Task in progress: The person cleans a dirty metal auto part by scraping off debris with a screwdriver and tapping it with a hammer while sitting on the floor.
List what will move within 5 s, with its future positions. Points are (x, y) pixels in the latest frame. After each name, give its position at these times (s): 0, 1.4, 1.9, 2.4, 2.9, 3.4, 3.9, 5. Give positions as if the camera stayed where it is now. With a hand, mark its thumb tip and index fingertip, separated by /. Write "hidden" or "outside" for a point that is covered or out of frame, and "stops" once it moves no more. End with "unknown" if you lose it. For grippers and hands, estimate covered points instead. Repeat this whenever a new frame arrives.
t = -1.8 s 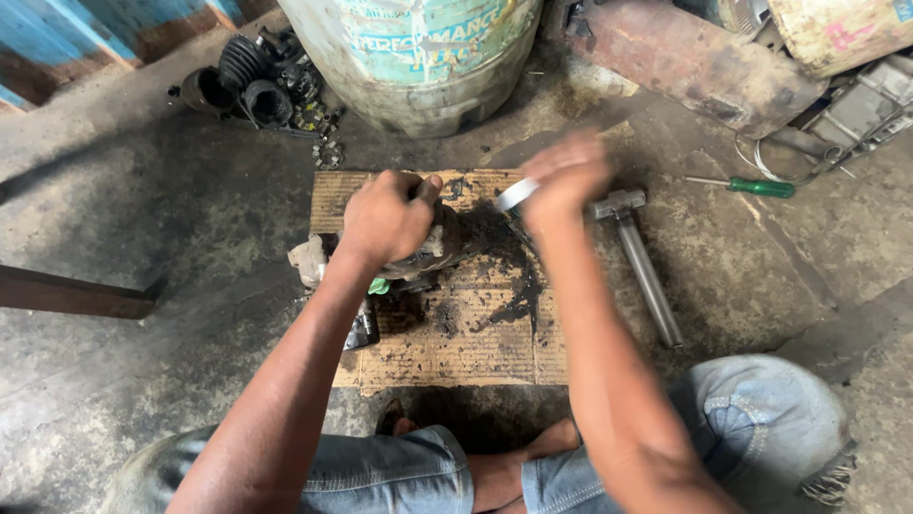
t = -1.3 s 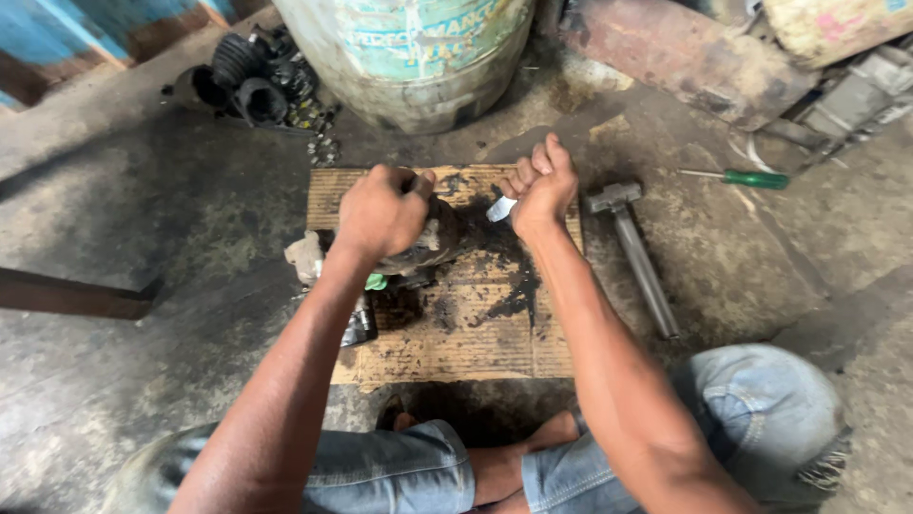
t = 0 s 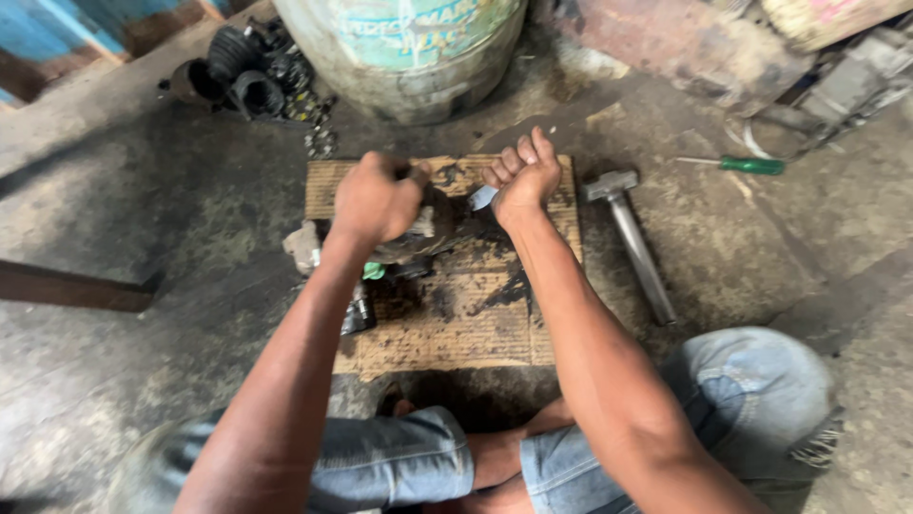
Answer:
flat steel scraper blade: (485, 196) (484, 174) (472, 193) (471, 193) (475, 181) (475, 196) (505, 172) (503, 186)
right hand: (537, 130)/(532, 166) (533, 94)/(532, 135) (492, 109)/(502, 146) (496, 114)/(509, 147) (502, 108)/(515, 138) (498, 115)/(506, 152) (566, 100)/(558, 139) (561, 114)/(554, 153)

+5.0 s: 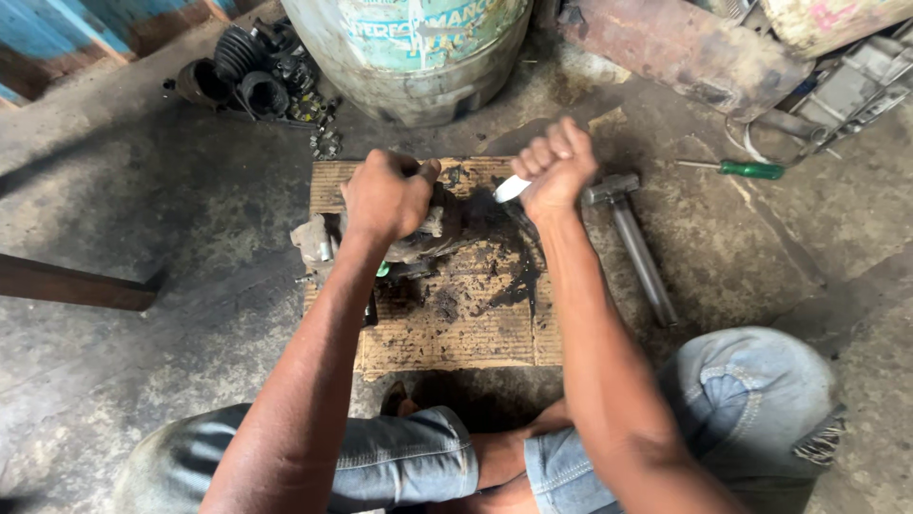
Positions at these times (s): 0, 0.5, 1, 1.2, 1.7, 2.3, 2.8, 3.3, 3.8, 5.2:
flat steel scraper blade: (514, 187) (495, 209) (480, 208) (487, 201) (495, 190) (516, 187) (499, 198) (499, 196) (497, 190) (494, 183)
right hand: (572, 117)/(564, 155) (544, 143)/(540, 183) (526, 140)/(524, 174) (528, 130)/(527, 165) (528, 113)/(529, 149) (565, 134)/(568, 164) (555, 140)/(543, 172) (559, 135)/(546, 168) (549, 133)/(548, 148) (541, 127)/(546, 150)

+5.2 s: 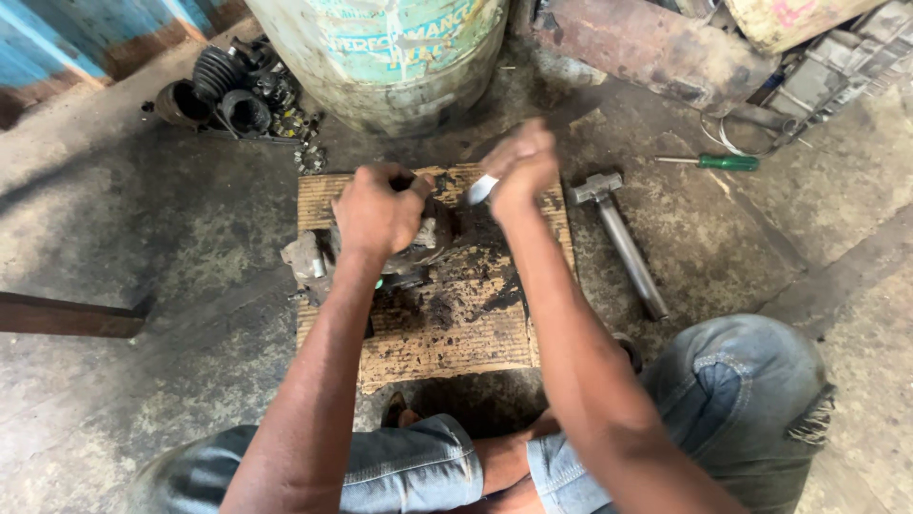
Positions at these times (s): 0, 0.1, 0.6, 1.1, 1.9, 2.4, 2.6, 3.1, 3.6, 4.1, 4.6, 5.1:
flat steel scraper blade: (482, 188) (481, 189) (477, 203) (492, 194) (479, 201) (476, 212) (484, 202) (476, 207) (483, 216) (488, 211) (500, 199) (477, 199)
right hand: (525, 131)/(531, 154) (524, 118)/(522, 154) (520, 133)/(516, 168) (553, 139)/(545, 166) (514, 129)/(513, 165) (511, 141)/(511, 177) (527, 143)/(527, 169) (512, 135)/(510, 172) (522, 164)/(527, 179) (542, 158)/(535, 180) (532, 132)/(524, 169) (507, 114)/(494, 138)

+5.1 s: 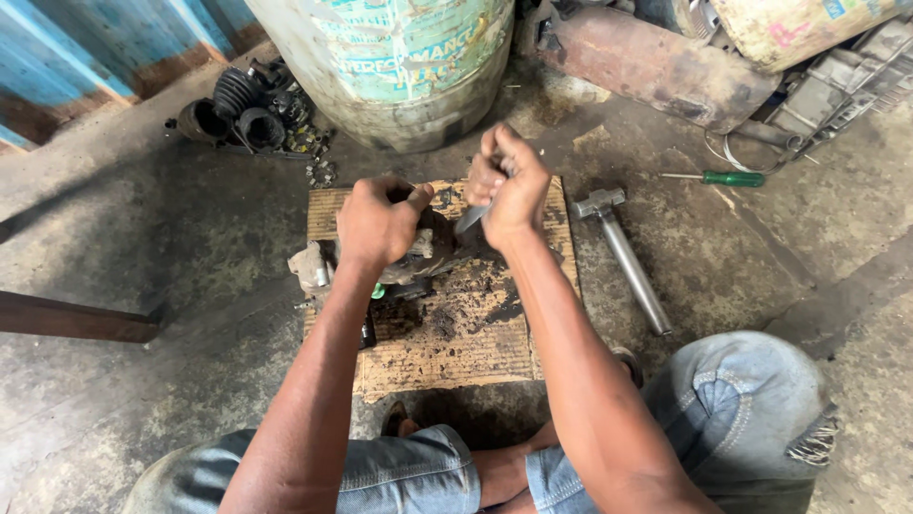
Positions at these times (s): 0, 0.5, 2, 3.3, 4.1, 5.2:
flat steel scraper blade: (475, 214) (443, 200) (456, 201) (458, 200) (446, 204) (461, 199)
right hand: (504, 133)/(492, 156) (454, 116)/(467, 150) (472, 114)/(483, 146) (474, 125)/(484, 156) (458, 154)/(470, 186) (488, 141)/(496, 173)

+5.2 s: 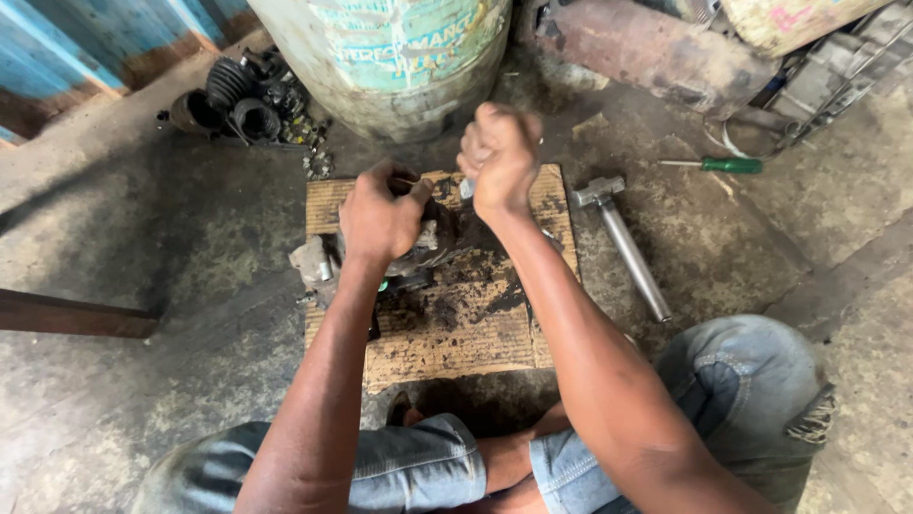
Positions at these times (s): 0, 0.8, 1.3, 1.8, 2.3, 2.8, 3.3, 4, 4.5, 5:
grimy metal auto part: (415, 244) (476, 205) (483, 220) (450, 221) (462, 231) (460, 222) (459, 221) (464, 225) (466, 236) (468, 238)
flat steel scraper blade: (468, 187) (626, 179) (629, 149) (573, 160) (578, 166) (512, 179) (510, 185) (531, 186) (514, 237) (519, 258)
left hand: (427, 186)/(413, 190) (428, 259)/(420, 135) (436, 280)/(442, 213) (433, 282)/(418, 211) (439, 294)/(432, 224) (453, 290)/(427, 199) (459, 290)/(423, 193) (452, 297)/(439, 193) (446, 298)/(450, 199) (441, 299)/(445, 204)
right hand: (494, 128)/(503, 161) (647, 101)/(652, 140) (692, 52)/(665, 112) (646, 70)/(623, 127) (657, 70)/(632, 128) (593, 112)/(588, 146) (584, 117)/(587, 144) (517, 176)/(514, 161) (519, 223)/(511, 206) (503, 240)/(501, 221)

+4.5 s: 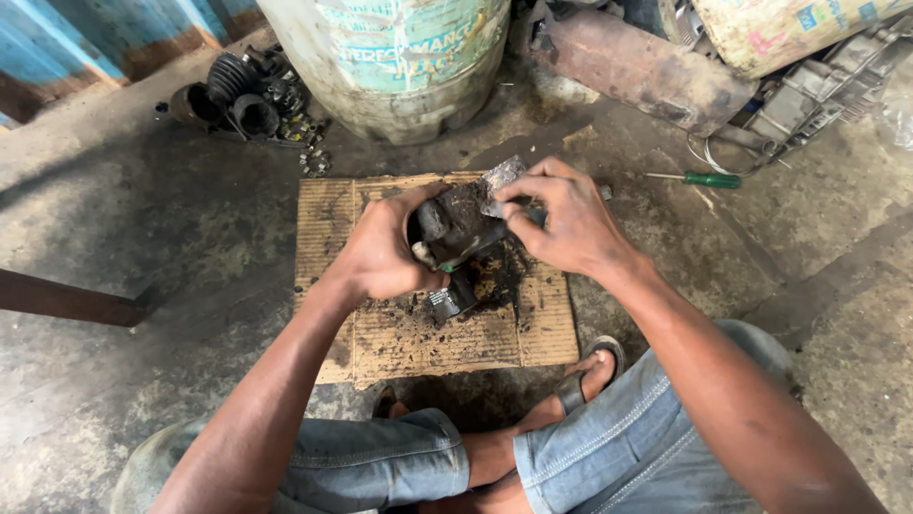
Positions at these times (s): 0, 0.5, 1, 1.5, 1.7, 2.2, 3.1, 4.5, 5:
grimy metal auto part: (459, 224) (462, 227) (457, 224) (437, 198) (435, 199) (454, 215) (459, 219) (488, 191) (481, 194)
flat steel scraper blade: (511, 211) (512, 231) (505, 222) (573, 278) (588, 290) (580, 285) stops
green-handled flat screwdriver: (518, 221) (518, 221) (518, 221) (518, 221) (518, 221) (508, 215) (525, 166) hidden hidden
left hand: (439, 283)/(446, 189) (433, 285)/(440, 194) (423, 292)/(438, 202) (429, 264)/(399, 176) (434, 258)/(388, 166) (441, 270)/(415, 176) (440, 286)/(434, 194) (437, 273)/(433, 245) (436, 272)/(443, 230)
right hand: (511, 214)/(504, 199) (495, 229)/(493, 211) (494, 229)/(495, 220) (543, 229)/(549, 226) (551, 277)/(556, 265) (503, 214)/(509, 195) (596, 84)/(585, 131) (389, 161)/(415, 195) (372, 151)/(398, 188)

